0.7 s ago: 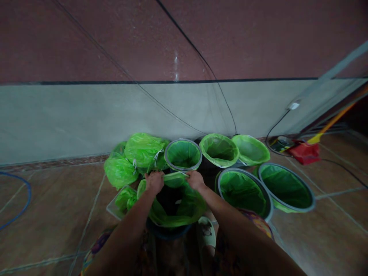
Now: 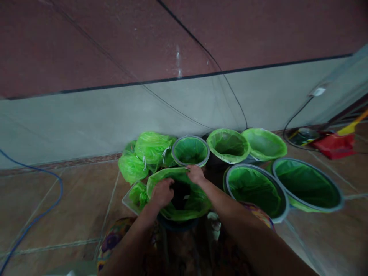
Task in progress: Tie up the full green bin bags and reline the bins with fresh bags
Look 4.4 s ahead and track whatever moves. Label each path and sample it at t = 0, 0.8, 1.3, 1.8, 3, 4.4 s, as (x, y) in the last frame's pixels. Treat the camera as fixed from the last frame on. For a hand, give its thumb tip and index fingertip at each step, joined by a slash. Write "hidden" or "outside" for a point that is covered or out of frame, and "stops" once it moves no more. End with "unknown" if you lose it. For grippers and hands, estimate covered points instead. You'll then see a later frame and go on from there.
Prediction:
left hand: (169, 190)/(173, 183) (165, 215)/(171, 212) (168, 211)/(170, 211) unknown

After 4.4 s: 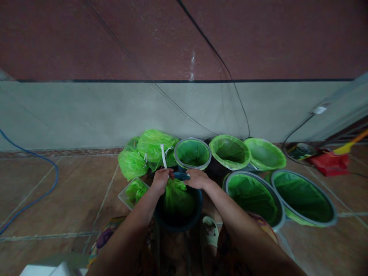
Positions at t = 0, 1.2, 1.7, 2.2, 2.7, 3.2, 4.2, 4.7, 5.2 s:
right hand: (186, 181)/(186, 177) (177, 176)/(184, 184) (183, 177)/(180, 180) (179, 181)/(183, 187) (181, 181)/(177, 182) (182, 174)/(178, 175) (185, 168)/(181, 169) (186, 171)/(183, 176) (182, 176)/(174, 173)

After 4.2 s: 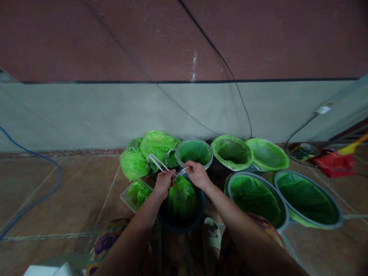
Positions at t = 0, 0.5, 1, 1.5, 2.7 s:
right hand: (187, 169)/(183, 169) (188, 172)/(185, 177) (184, 177)/(176, 174) (182, 179)/(180, 179) (185, 172)/(181, 172)

